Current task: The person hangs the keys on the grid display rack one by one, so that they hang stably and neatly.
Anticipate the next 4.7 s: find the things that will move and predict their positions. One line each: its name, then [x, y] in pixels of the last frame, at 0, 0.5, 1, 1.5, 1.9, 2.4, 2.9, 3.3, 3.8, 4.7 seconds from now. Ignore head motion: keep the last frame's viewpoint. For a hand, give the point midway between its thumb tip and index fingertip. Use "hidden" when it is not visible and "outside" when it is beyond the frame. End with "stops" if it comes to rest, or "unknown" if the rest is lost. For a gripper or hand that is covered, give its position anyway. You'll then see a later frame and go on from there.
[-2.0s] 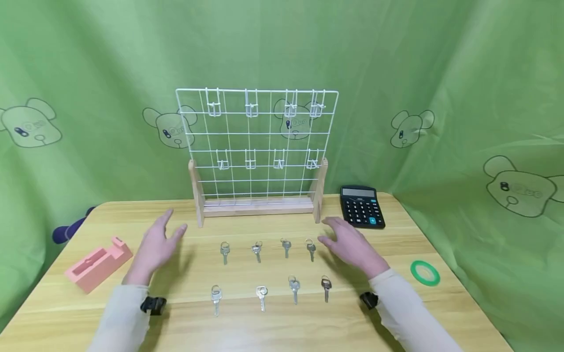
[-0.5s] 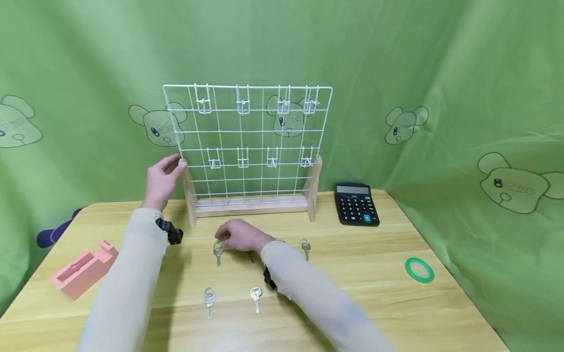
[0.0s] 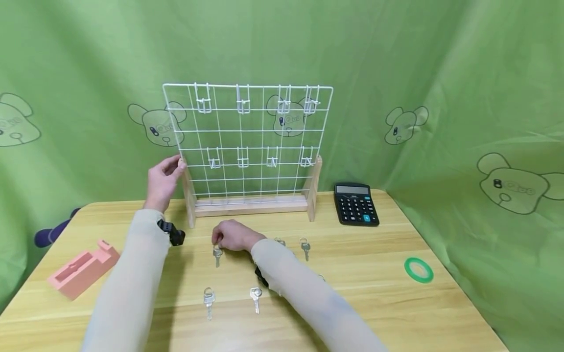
silver key with ring: [217, 255] [217, 256] [220, 251] [221, 234] [222, 223] [223, 207] [221, 192] [220, 186] [213, 164] [205, 118]
right hand: [233, 243] [235, 243] [235, 237] [234, 224] [234, 212] [236, 195] [235, 180] [232, 173] [228, 148] [220, 101]

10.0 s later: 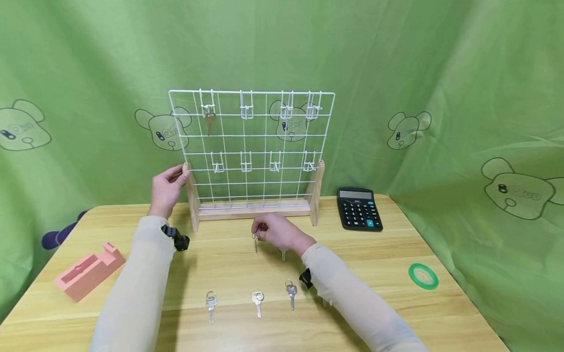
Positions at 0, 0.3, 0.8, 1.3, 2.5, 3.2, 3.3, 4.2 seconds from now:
silver key with ring: [256, 242] [257, 237] [258, 225] [255, 213] [252, 176] [248, 147] [247, 144] [246, 120]
right hand: [269, 234] [270, 228] [272, 216] [271, 204] [267, 167] [264, 136] [264, 132] [265, 109]

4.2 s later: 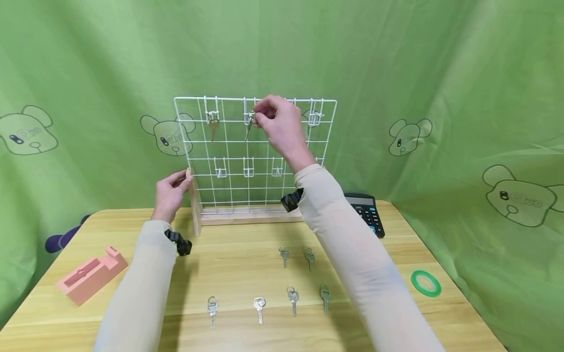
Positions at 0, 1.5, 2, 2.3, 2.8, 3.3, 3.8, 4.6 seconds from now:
right hand: [269, 115] [284, 173] [296, 210] [298, 224] [300, 238] [296, 244] [294, 247] [296, 241]

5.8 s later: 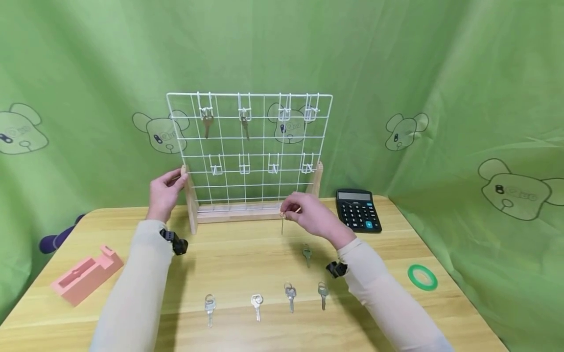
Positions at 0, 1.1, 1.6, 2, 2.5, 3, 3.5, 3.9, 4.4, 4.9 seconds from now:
silver key with ring: [282, 222] [287, 176] [286, 155] [287, 137] [287, 127] stops
right hand: [297, 213] [301, 166] [303, 143] [304, 124] [307, 115] [306, 115] [307, 124] [312, 158] [317, 203] [326, 234]

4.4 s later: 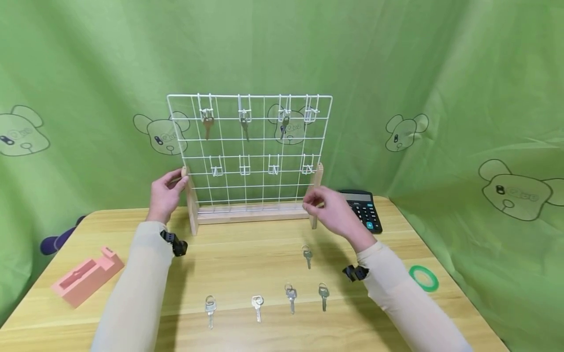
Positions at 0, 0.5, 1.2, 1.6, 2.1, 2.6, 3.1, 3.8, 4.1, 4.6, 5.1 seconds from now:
silver key with ring: [308, 256] [308, 256] [308, 256] [308, 257] [310, 259] [311, 256] [310, 244] [306, 230] [309, 221] [308, 205] [309, 193]
right hand: [317, 204] [327, 235] [325, 246] [320, 246] [321, 246] [324, 244] [324, 236] [324, 222] [325, 213] [325, 196] [325, 184]

